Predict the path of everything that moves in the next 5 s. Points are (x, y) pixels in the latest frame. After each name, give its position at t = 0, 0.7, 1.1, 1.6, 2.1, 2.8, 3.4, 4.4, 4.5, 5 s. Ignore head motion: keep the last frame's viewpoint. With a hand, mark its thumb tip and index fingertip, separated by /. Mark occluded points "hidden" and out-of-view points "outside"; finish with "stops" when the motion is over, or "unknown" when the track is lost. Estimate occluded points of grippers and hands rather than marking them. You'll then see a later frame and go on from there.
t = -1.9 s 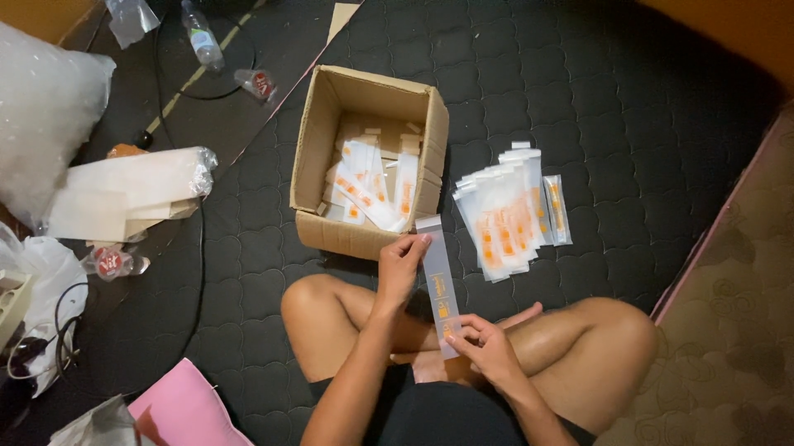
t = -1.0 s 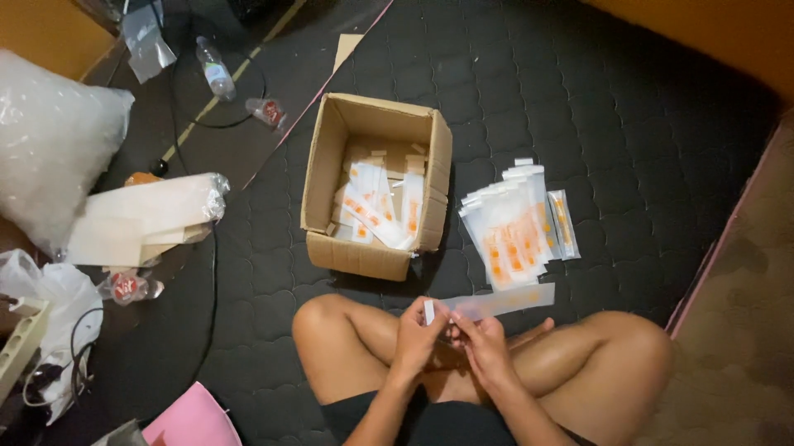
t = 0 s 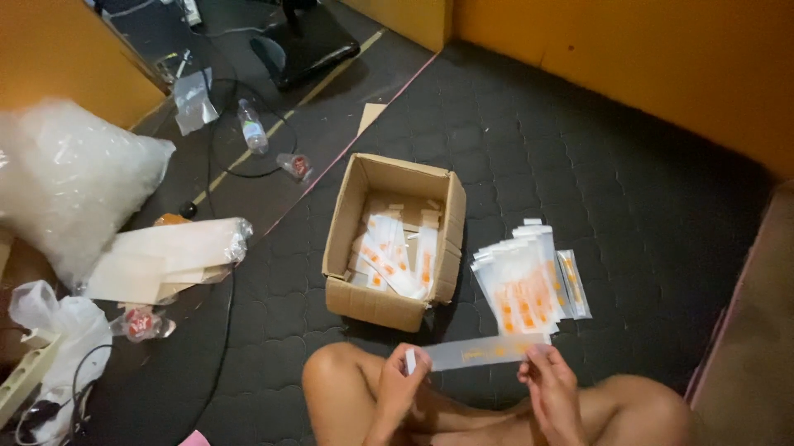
translucent plastic sleeve with orange print: (476, 352) (466, 351) (482, 364) (484, 378) (473, 362) (482, 364) (478, 366) (486, 355) (483, 350) (482, 341)
left hand: (428, 357)/(425, 363) (419, 357)/(418, 360) (442, 393)/(442, 389) (476, 348)/(479, 353) (463, 318)/(468, 324) (472, 312)/(476, 316) (471, 307)/(474, 309) (476, 307)/(476, 309) (473, 300)/(472, 301) (473, 292)/(475, 294)
right hand: (531, 350)/(531, 349) (519, 347)/(519, 349) (524, 338)/(521, 328) (481, 352)/(485, 335) (483, 396)/(476, 382) unknown

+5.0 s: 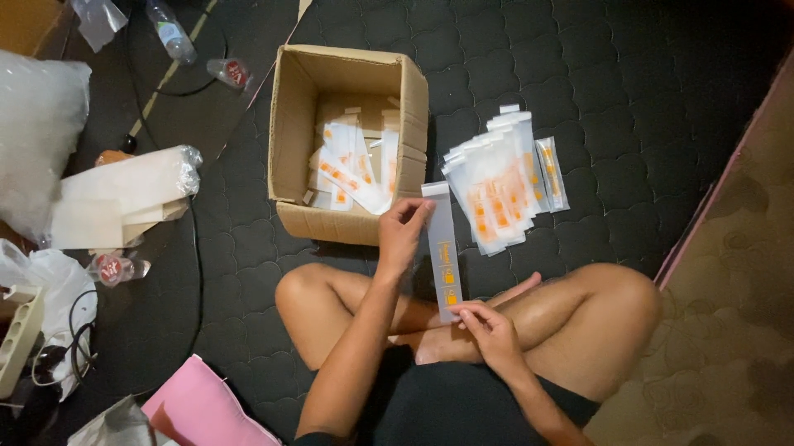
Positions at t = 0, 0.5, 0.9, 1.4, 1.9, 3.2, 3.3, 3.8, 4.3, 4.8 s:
translucent plastic sleeve with orange print: (444, 253) (484, 204) (478, 207) (471, 200) hidden hidden hidden hidden hidden hidden
translucent plastic sleeve with orange print: hidden hidden hidden hidden (322, 189) (449, 251) (457, 260) (442, 248) stops
left hand: (430, 203)/(434, 204) (476, 160)/(475, 162) (483, 162)/(483, 164) (478, 157)/(470, 148) (299, 166)/(301, 165) (423, 259)/(424, 260) (425, 265)/(425, 266) (393, 252)/(392, 255) (391, 251)/(388, 250) (396, 253)/(395, 251)
right hand: (463, 313)/(449, 308) (499, 249)/(495, 249) (496, 238)/(497, 237) (491, 234)/(503, 228) (337, 182)/(336, 177) (432, 255)/(437, 258) (446, 259)/(453, 262) (502, 244)/(506, 244) stops

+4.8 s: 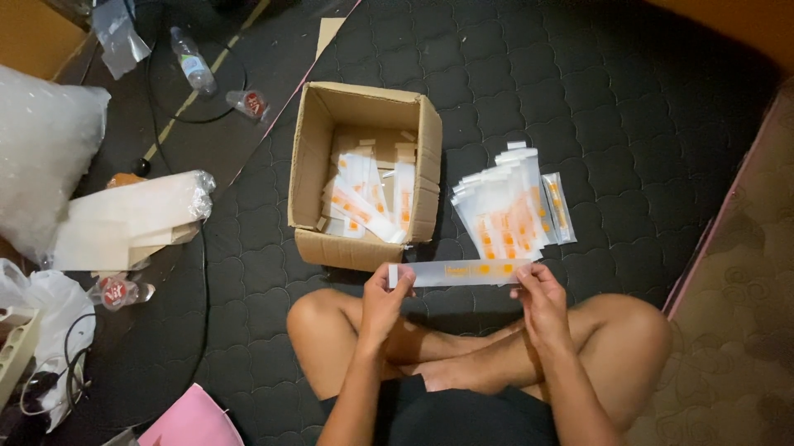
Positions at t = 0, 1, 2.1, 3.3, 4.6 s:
translucent plastic sleeve with orange print: (460, 273) (463, 302) (460, 300) (487, 295) (465, 281)
left hand: (414, 277)/(413, 276) (450, 248)/(452, 248) (442, 238)/(444, 242) (433, 300)/(431, 297) (399, 288)/(397, 287)
right hand: (521, 270)/(523, 269) (460, 308)/(463, 290) (466, 343)/(467, 327) (452, 295)/(457, 299) (512, 275)/(517, 272)

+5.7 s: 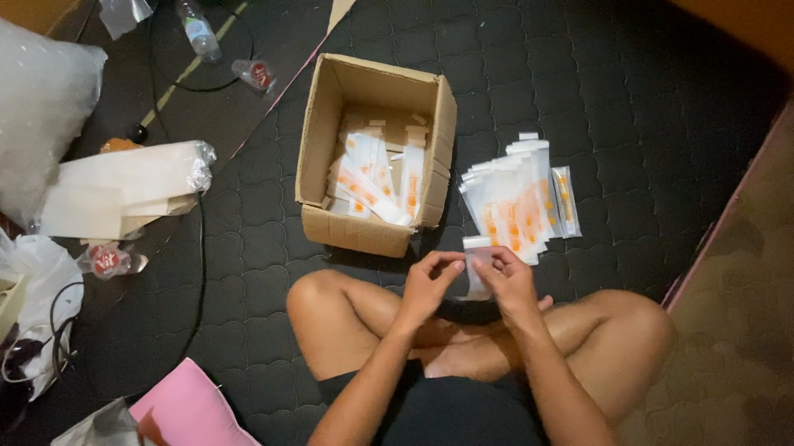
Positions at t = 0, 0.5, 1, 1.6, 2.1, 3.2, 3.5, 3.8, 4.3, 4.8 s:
translucent plastic sleeve with orange print: (479, 282) (458, 278) (450, 264) (456, 260) (459, 257) (489, 282) (483, 282) (474, 272) stops
left hand: (461, 263)/(463, 257) (445, 227)/(449, 228) (437, 216)/(441, 219) (440, 212)/(444, 212) (441, 205)/(447, 209) (478, 259)/(477, 257) (468, 236)/(468, 238) (460, 216)/(461, 220) (462, 210)/(464, 215) (462, 211)/(465, 214)
right hand: (473, 260)/(479, 248) (459, 297)/(465, 283) (457, 315)/(460, 302) (462, 313)/(463, 304) (468, 313)/(464, 309) (502, 275)/(485, 266) (490, 280)/(477, 273) (488, 303)/(475, 295) (491, 318)/(477, 308) (490, 317)/(476, 310)

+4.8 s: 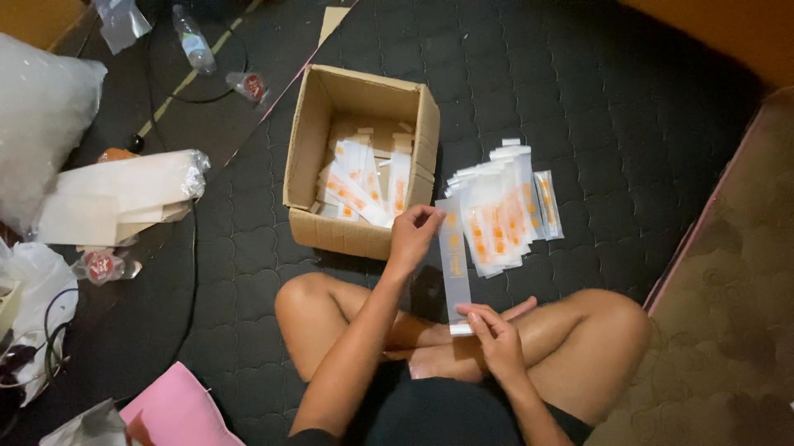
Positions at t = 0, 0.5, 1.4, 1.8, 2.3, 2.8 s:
translucent plastic sleeve with orange print: (455, 268) (474, 259) (461, 266) (455, 261) (460, 260) (469, 279)
left hand: (441, 212)/(445, 215) (415, 245)/(413, 248) (406, 272)/(401, 277) (399, 267)/(396, 271) (404, 269)/(403, 272) (435, 309)/(450, 293)
right hand: (471, 314)/(457, 308) (511, 279)/(529, 264) (488, 265)/(490, 268) (497, 259)/(499, 261) (501, 255)/(502, 255) (473, 250)/(474, 248)

